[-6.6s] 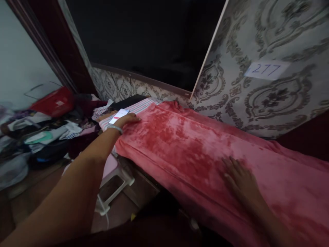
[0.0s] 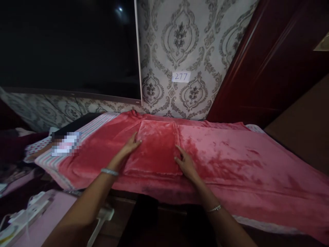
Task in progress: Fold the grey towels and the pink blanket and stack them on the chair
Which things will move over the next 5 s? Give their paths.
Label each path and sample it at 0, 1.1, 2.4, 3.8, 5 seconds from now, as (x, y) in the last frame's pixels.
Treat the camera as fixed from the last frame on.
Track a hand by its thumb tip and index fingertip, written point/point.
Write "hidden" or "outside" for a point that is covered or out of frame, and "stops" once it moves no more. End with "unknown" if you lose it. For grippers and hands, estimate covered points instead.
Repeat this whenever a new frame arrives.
pink plush blanket: (206, 151) (201, 152) (198, 152) (203, 152) (205, 152)
left hand: (143, 140)/(137, 132) (153, 128)/(151, 124) (158, 129)/(155, 124) (158, 129)/(155, 123) (147, 147)/(147, 138)
right hand: (174, 158)/(174, 145) (174, 129)/(179, 122) (167, 132)/(172, 127) (163, 134)/(169, 129) (171, 146)/(174, 138)

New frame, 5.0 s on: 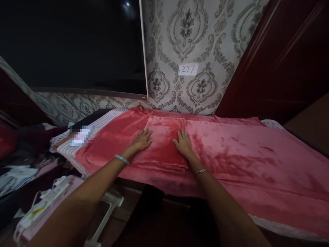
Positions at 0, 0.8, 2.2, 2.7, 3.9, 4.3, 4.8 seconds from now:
left hand: (153, 140)/(152, 132) (159, 155)/(159, 144) (159, 143)/(157, 134) (163, 124)/(160, 118) (169, 144)/(169, 135) (161, 154)/(160, 144) (156, 158)/(156, 148)
right hand: (176, 140)/(179, 132) (186, 153)/(184, 144) (173, 143)/(176, 135) (173, 124)/(176, 118) (176, 145)/(176, 136) (173, 154)/(175, 144) (174, 161)/(174, 150)

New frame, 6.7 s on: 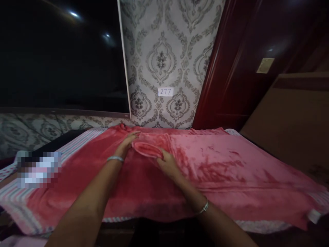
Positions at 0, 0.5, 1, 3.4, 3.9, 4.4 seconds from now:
pink plush blanket: (191, 158) (173, 156) (165, 164) (181, 162) stops
right hand: (157, 158)/(149, 147) (116, 173)/(113, 152) (154, 163)/(149, 157) unknown

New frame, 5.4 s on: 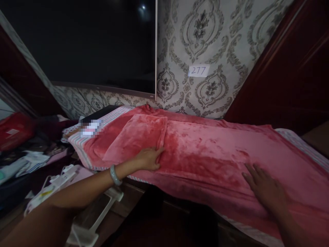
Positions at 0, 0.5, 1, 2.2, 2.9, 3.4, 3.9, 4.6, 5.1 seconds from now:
pink plush blanket: (190, 151) (192, 150) hidden (181, 142) (183, 146) (187, 146) (186, 145) (174, 148) (173, 148)
right hand: (246, 174)/(245, 163) (244, 175)/(243, 164) (243, 175)/(242, 164) (240, 166)/(242, 157) outside outside (290, 150)/(285, 145) (208, 167)/(205, 160) (203, 165)/(196, 155)

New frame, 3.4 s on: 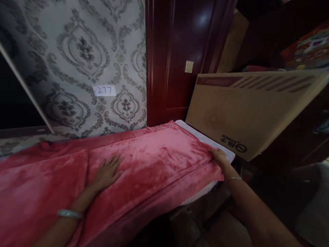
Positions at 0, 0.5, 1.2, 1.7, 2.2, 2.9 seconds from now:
pink plush blanket: (121, 177) (115, 180) (103, 192) (105, 190) (103, 190) (97, 190)
left hand: (121, 170)/(123, 159) (98, 154)/(110, 152) (109, 155)/(109, 152) (119, 148)/(116, 138) (112, 158)/(111, 149) (118, 186)/(114, 164)
right hand: (207, 147)/(207, 150) (179, 141)/(178, 138) (141, 191)/(137, 184) (132, 196)/(121, 191) (127, 216)/(109, 209) (152, 192)/(148, 187)

